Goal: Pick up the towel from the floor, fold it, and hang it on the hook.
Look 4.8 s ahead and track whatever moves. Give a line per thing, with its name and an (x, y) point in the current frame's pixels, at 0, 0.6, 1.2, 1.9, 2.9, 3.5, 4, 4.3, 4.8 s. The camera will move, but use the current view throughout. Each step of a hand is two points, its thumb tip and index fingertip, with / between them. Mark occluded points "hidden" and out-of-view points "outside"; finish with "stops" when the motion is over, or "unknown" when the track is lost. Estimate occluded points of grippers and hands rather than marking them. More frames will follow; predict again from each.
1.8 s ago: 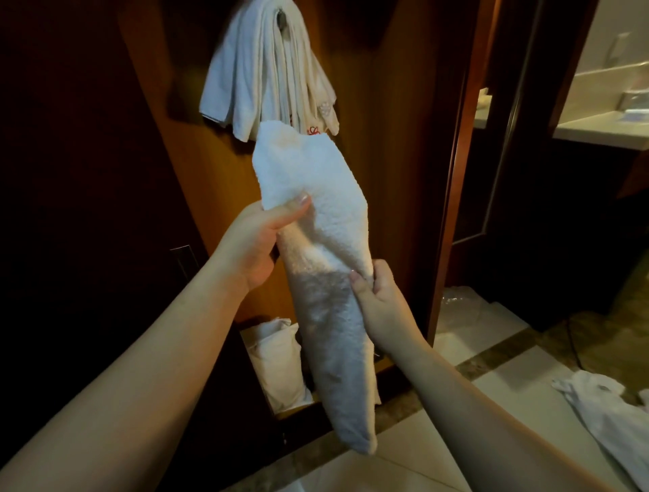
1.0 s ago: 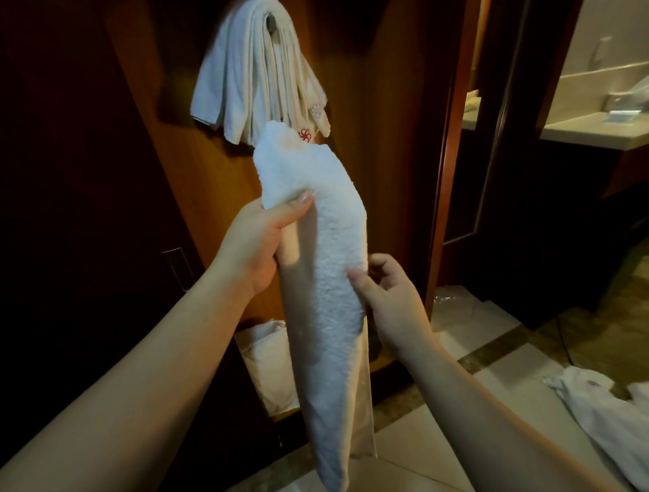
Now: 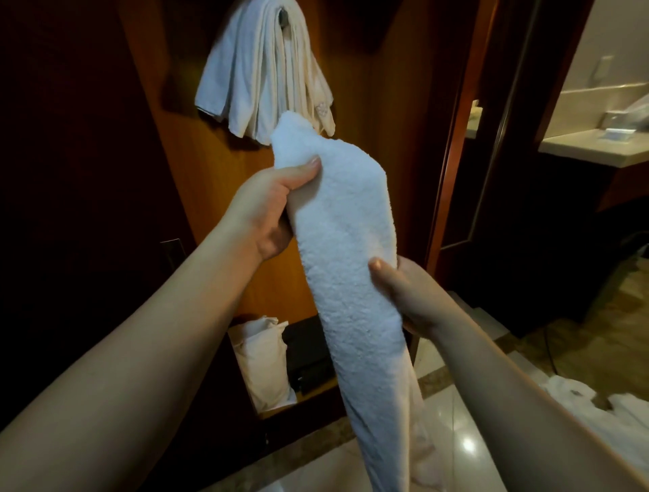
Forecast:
white towel with red flower emblem: (353, 284) (351, 313) (371, 270) (386, 228) (380, 242) (379, 240) (382, 211) (384, 218) (388, 230)
left hand: (323, 164)/(327, 167) (346, 199)/(326, 194) (353, 280)/(338, 256) (295, 296)/(295, 293) (235, 283)/(234, 278) (232, 262)/(222, 250) (248, 259)/(238, 238) unknown
right hand: (361, 269)/(348, 261) (361, 338)/(339, 323) (385, 213)/(364, 236) (442, 152)/(425, 173) (479, 183)/(466, 198) (489, 180)/(471, 196) (499, 160)/(466, 167) unknown

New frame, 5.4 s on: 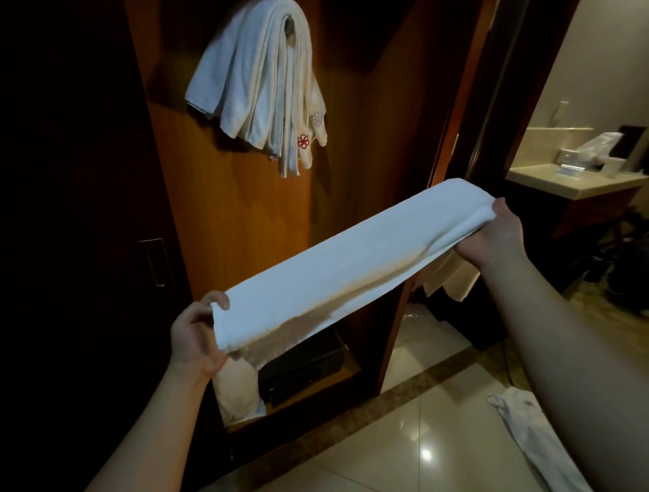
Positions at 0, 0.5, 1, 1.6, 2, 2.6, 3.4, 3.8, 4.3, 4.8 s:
white towel with red flower emblem: (375, 252) (361, 214) (347, 161) (417, 111) (375, 82) outside outside outside outside outside
left hand: (217, 304)/(226, 312) (301, 361)/(292, 340) (383, 233)/(381, 221) (352, 131)/(346, 139) (317, 96)/(320, 93) outside outside outside outside/(231, 0) (204, 7)/(224, 18)
right hand: (494, 196)/(462, 200) (441, 156)/(398, 163) (362, 95)/(356, 129) (446, 76)/(440, 104) (402, 83)/(396, 101) outside/(323, 15) outside outside outside/(287, 10) outside/(292, 12)

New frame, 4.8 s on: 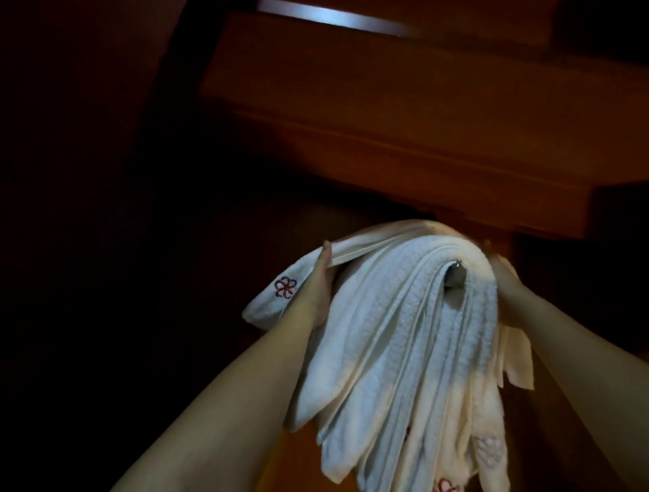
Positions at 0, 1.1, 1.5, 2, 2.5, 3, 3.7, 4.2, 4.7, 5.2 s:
white towel with red flower emblem: (385, 233) (383, 239) (387, 240) (375, 245) stops
left hand: (330, 240)/(357, 255) (320, 283)/(329, 300) (288, 299)/(301, 310) unknown
right hand: (481, 242)/(460, 260) (496, 318)/(484, 316) (490, 366)/(479, 362) unknown

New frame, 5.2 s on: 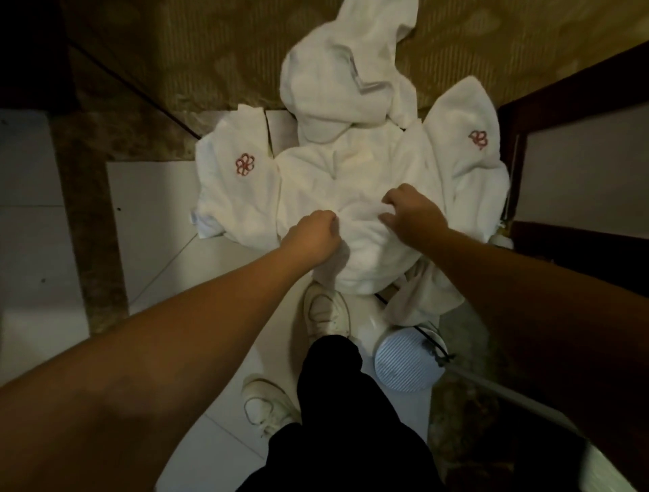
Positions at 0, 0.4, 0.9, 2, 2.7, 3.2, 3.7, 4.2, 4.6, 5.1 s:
white towel with red flower emblem: (350, 211) (332, 240) (301, 342) hidden hidden hidden hidden hidden hidden hidden
left hand: (335, 230)/(330, 234) (346, 265)/(342, 263) (179, 449)/(191, 432) unknown
right hand: (380, 216)/(387, 205) (346, 262)/(352, 256) (373, 375)/(390, 342) unknown

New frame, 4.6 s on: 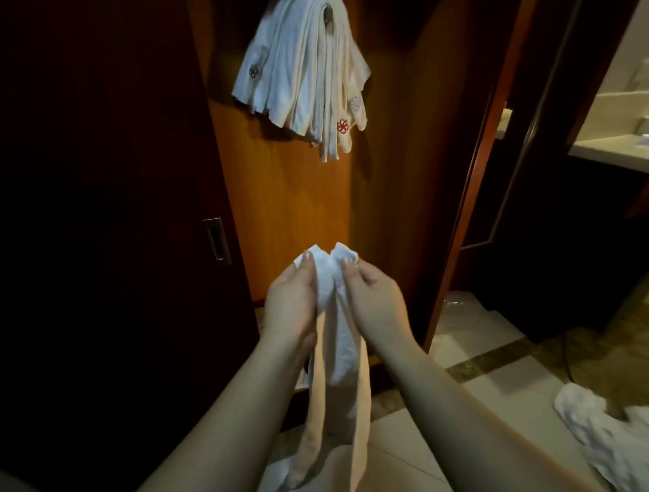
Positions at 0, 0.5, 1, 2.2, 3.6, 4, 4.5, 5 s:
white towel with red flower emblem: (337, 355) (340, 379) (357, 367) (338, 336) (345, 311) (350, 333) (351, 375) (347, 348)
left hand: (310, 254)/(324, 255) (325, 270)/(361, 276) (331, 271)/(338, 266) (268, 224)/(272, 234) (281, 197)/(278, 199) (296, 248)/(311, 247) (296, 291)/(305, 293) (335, 320)/(346, 321)
right hand: (345, 260)/(334, 287) (354, 272)/(334, 275) (384, 244)/(362, 260) (402, 235)/(391, 232) (410, 231)/(379, 241) (410, 232)/(379, 235) (384, 289)/(372, 299) (352, 327)/(333, 317)

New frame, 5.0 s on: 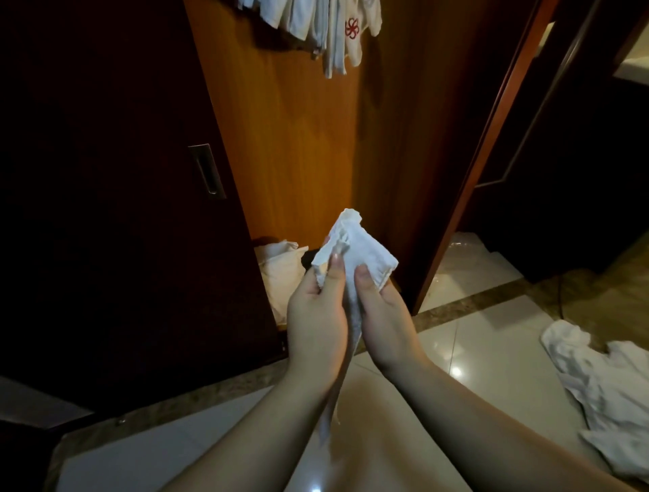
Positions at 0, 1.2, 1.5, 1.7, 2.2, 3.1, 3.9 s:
white towel with red flower emblem: (352, 289) (393, 314) (411, 323) (414, 321) (377, 287) (367, 295) (359, 277)
left hand: (340, 259)/(353, 260) (368, 251)/(382, 215) (394, 268)/(379, 260) (379, 263)/(377, 254) (377, 216)/(389, 175) (358, 227)/(387, 192) (337, 160)/(351, 157)
right hand: (359, 267)/(337, 255) (393, 218)/(367, 231) (431, 210)/(382, 245) (451, 214)/(400, 244) (436, 188)/(383, 223) (396, 203)/(372, 222) (387, 167)/(390, 156)

